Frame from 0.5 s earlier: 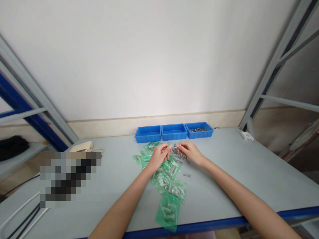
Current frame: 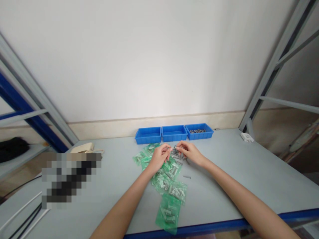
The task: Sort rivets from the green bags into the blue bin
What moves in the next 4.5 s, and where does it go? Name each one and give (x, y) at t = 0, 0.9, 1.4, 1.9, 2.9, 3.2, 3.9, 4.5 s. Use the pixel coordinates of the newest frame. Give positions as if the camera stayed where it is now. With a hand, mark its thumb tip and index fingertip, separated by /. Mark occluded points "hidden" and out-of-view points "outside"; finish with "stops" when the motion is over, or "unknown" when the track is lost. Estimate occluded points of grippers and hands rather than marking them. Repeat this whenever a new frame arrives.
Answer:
silver rivet: (176, 147) (207, 130) hidden hidden hidden hidden hidden hidden
silver rivet: hidden hidden (173, 154) (175, 150) (175, 149) (176, 148) (175, 147) (180, 148)
left hand: (173, 149)/(171, 153) (173, 157)/(173, 157) (173, 148)/(172, 150) (175, 150)/(173, 149) (172, 149)/(169, 154) stops
right hand: (176, 148)/(178, 152) (208, 128)/(205, 134) (172, 155)/(171, 153) (172, 151)/(173, 150) (176, 151)/(177, 154) (176, 148)/(178, 154) (176, 148)/(177, 151) (179, 146)/(181, 152)

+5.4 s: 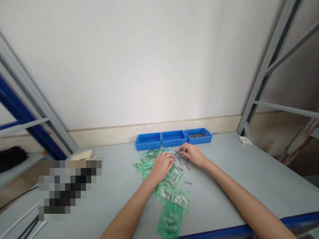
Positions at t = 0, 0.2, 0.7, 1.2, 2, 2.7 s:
left hand: (174, 161)/(176, 162) (174, 160)/(176, 161) (175, 160)/(175, 158) (172, 153)/(171, 156) stops
right hand: (182, 151)/(180, 151) (177, 156)/(175, 156) (178, 154)/(178, 154) (175, 154)/(175, 155) (177, 150)/(181, 159) (177, 152)/(179, 158)

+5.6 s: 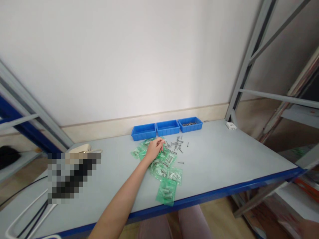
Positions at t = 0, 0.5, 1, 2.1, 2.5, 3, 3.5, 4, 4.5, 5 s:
small white plastic piece: (163, 141) (160, 141) (158, 139) (157, 139) (162, 144) (163, 142) (163, 140) (162, 141) (136, 132) (141, 132)
silver rivet: hidden hidden hidden (166, 155) (165, 143) (167, 141) (166, 140) (166, 142) hidden hidden
left hand: (165, 140)/(165, 144) (163, 141)/(164, 145) (160, 139)/(162, 143) (158, 138)/(159, 142) (165, 142)/(163, 148) (164, 141)/(163, 144) (164, 139)/(163, 143) (164, 140)/(162, 145) (137, 130)/(143, 138) (141, 130)/(146, 138)

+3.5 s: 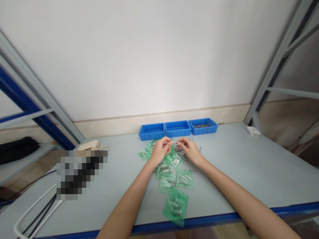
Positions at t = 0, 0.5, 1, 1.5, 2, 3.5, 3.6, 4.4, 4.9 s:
small white plastic piece: (172, 142) (171, 144) (144, 131) (148, 132) (160, 134) (168, 140) (169, 140) (162, 136) (159, 135)
silver rivet: hidden hidden (151, 174) (152, 177) (166, 149) (172, 140) (174, 139) (191, 123) hidden
left hand: (173, 141)/(172, 146) (174, 142)/(171, 148) (144, 129)/(151, 138) (149, 130)/(154, 139) (161, 134)/(164, 142) (170, 139)/(169, 143) (171, 140)/(169, 146) (163, 135)/(165, 144) (160, 134)/(161, 142)
right hand: (178, 142)/(177, 147) (176, 145)/(177, 150) (204, 118)/(204, 125) (154, 178)/(153, 175) (165, 152)/(166, 150) (174, 138)/(175, 142) (175, 137)/(177, 144) (192, 123)/(191, 130) (170, 142)/(171, 142)

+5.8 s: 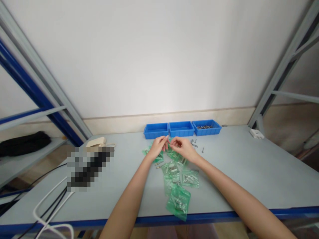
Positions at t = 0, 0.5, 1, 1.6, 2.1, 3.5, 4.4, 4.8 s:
small white plastic piece: (167, 137) (173, 141) (172, 139) (173, 141) (161, 133) (164, 136) (174, 141) (174, 140)
silver rivet: (170, 144) (176, 139) (177, 139) (176, 139) (210, 122) hidden hidden hidden
silver rivet: hidden hidden hidden hidden hidden (166, 159) (177, 139) (177, 139)
left hand: (169, 136)/(170, 144) (175, 140)/(174, 142) (174, 138)/(172, 145) (175, 139)/(172, 144) (162, 131)/(163, 140) (167, 135)/(166, 143) (176, 141)/(175, 147) (176, 140)/(174, 144)
right hand: (170, 146)/(171, 146) (177, 138)/(179, 139) (177, 138)/(179, 144) (177, 138)/(177, 142) (209, 120)/(210, 125) (168, 159)/(167, 162) (179, 138)/(179, 143) (179, 138)/(178, 141)

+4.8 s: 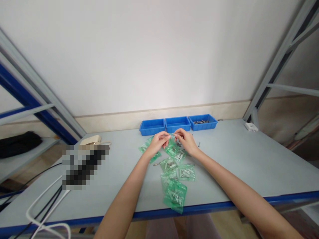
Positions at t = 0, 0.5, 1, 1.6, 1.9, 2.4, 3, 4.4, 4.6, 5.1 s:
small white plastic piece: (169, 136) (168, 136) (164, 133) (164, 135) (164, 134) (171, 137) (170, 135) (150, 128) (153, 129) hidden
silver rivet: (173, 135) (172, 136) (197, 122) hidden hidden hidden hidden hidden hidden hidden
silver rivet: (156, 165) (156, 165) (156, 165) (156, 160) (156, 158) (172, 135) (174, 134) hidden hidden hidden
left hand: (172, 136)/(170, 139) (171, 136)/(169, 141) (165, 132)/(165, 139) (166, 134)/(166, 140) (165, 133)/(167, 141) (173, 136)/(172, 142) (171, 135)/(171, 139) (152, 126)/(153, 135) (154, 129)/(154, 135) (152, 152)/(153, 138)
right hand: (174, 134)/(174, 137) (174, 137)/(174, 140) (198, 119)/(200, 121) (153, 170)/(154, 172) (157, 162)/(156, 164) (174, 133)/(173, 134) (174, 133)/(175, 139) (200, 116)/(203, 115) (169, 147)/(171, 146) (156, 159)/(158, 158)

